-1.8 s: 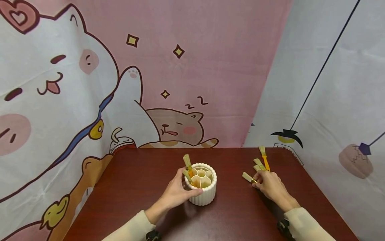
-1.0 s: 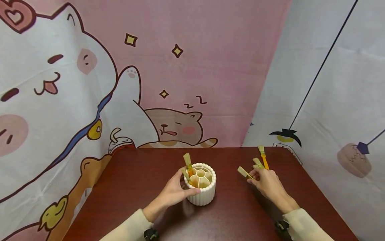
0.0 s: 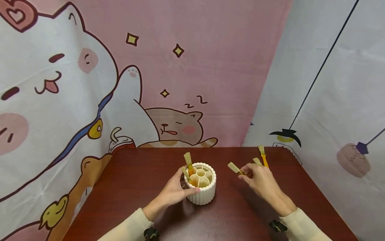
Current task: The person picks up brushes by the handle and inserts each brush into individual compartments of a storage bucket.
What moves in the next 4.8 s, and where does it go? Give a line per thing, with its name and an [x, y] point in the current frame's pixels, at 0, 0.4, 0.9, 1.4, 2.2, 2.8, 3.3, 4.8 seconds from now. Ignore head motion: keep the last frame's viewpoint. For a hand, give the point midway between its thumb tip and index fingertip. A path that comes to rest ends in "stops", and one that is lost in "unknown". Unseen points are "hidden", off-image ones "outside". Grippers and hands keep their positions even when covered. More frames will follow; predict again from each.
yellow-handled brush: [241, 173] [239, 172] [236, 172] [233, 171] [228, 170] [223, 171] [218, 171] [205, 177]
right hand: [244, 176] [242, 176] [240, 175] [237, 173] [232, 172] [228, 171] [223, 172] [210, 179]

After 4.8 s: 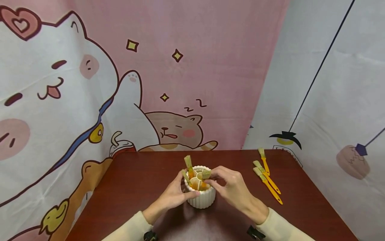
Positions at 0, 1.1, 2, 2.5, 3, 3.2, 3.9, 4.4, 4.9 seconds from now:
yellow-handled brush: [205, 179] [202, 185] [200, 186] [200, 186] [199, 187] [198, 187] [193, 186] stops
right hand: [210, 182] [208, 188] [208, 189] [214, 187] [224, 181] [228, 179] [248, 176] [261, 175] [271, 177]

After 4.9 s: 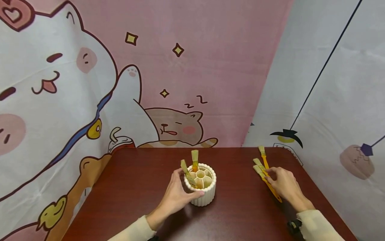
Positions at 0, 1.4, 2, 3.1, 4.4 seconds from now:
yellow-handled brush: [266, 181] [263, 177] [261, 177] [251, 174] [232, 174]
right hand: [271, 176] [266, 176] [264, 176] [256, 175] [237, 177]

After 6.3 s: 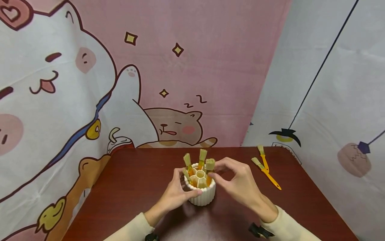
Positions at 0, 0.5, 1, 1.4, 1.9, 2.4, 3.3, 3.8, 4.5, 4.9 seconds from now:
yellow-handled brush: [209, 173] [205, 176] [204, 178] [203, 181] [203, 182] [201, 184] [200, 184] [198, 185] [193, 182] [193, 183]
right hand: [215, 174] [210, 175] [210, 179] [210, 182] [209, 185] [208, 186] [209, 187] [215, 182] [234, 172] [244, 169]

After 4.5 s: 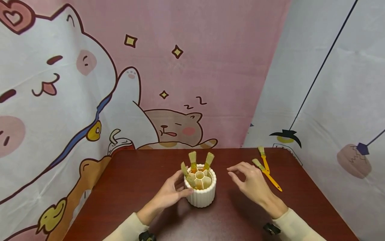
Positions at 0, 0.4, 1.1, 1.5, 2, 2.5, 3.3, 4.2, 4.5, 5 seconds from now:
right hand: [234, 173] [244, 170] [260, 168] [268, 170] [267, 171] [265, 172] [264, 173] [262, 173] [259, 173] [254, 172]

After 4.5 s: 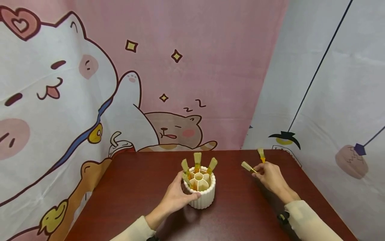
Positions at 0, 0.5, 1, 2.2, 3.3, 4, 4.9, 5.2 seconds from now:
yellow-handled brush: [254, 171] [249, 170] [245, 170] [235, 169] [225, 172] [211, 173] [203, 179] [201, 181]
right hand: [258, 174] [253, 173] [249, 173] [238, 171] [229, 175] [218, 177] [207, 180] [207, 182]

